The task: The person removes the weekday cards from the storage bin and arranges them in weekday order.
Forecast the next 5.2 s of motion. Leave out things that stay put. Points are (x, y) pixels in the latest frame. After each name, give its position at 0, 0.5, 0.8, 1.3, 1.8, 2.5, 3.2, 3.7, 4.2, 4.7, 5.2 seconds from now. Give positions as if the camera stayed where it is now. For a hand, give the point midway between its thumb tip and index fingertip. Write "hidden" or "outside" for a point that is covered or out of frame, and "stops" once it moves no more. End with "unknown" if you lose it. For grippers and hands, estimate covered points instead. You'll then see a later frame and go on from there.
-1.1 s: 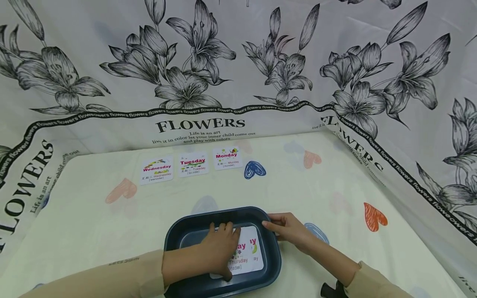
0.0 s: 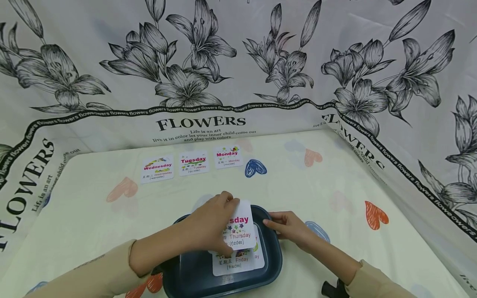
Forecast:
Thursday card: (232, 226) (225, 201) (227, 187) (232, 180) (237, 181) stops
left hand: (232, 228) (224, 203) (225, 189) (230, 181) (234, 182) (236, 183) (235, 182) (227, 173) (219, 180) (230, 219) (232, 239)

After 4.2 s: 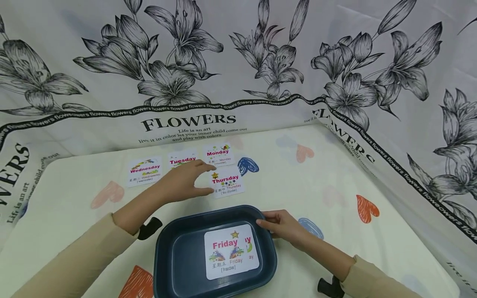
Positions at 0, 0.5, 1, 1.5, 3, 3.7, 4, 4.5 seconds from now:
Friday card: (226, 252) (226, 252) (226, 252) (226, 253) (225, 255) (228, 249) (226, 240) (203, 205)
left hand: (210, 182) (223, 222) (225, 242) (226, 256) (228, 259) (229, 250) (227, 241) (204, 205)

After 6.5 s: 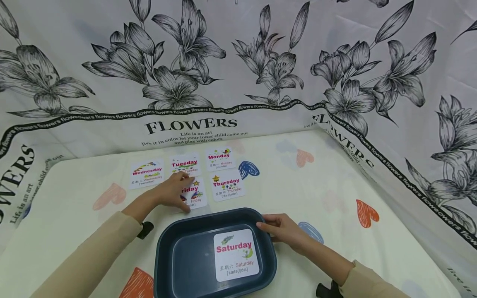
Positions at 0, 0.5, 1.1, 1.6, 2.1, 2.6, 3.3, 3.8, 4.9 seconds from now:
left hand: (188, 194) (189, 191) (195, 198) (208, 201) (220, 218) (233, 245) (234, 261) (234, 261) (241, 259)

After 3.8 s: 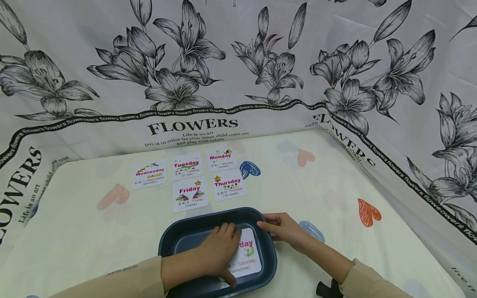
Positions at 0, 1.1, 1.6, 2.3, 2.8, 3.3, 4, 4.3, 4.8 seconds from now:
Saturday card: (238, 253) (240, 255) (240, 255) (240, 257) (239, 256) (228, 235) (179, 206) (153, 202) (148, 201)
left hand: (235, 260) (242, 257) (245, 259) (250, 256) (248, 259) (237, 238) (183, 207) (157, 203) (151, 203)

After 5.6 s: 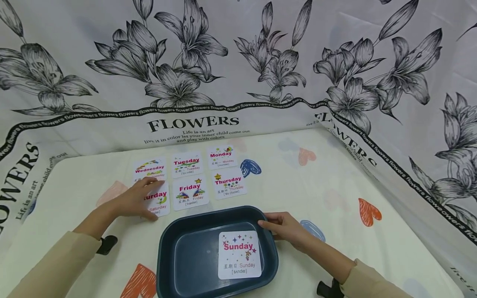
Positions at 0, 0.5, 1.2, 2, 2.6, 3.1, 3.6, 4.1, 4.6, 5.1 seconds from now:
left hand: (154, 201) (155, 201) (162, 191) (210, 209) (231, 237) (247, 246) (241, 257) (241, 257) (242, 258) (242, 262)

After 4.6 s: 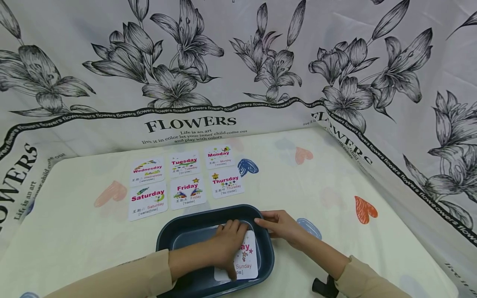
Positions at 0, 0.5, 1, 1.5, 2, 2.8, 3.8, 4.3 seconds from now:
Sunday card: (236, 255) (236, 255) (234, 253) (221, 232) (210, 214) (136, 215) (145, 239) hidden
left hand: (239, 256) (239, 260) (241, 258) (228, 234) (215, 216) (137, 216) (152, 242) unknown

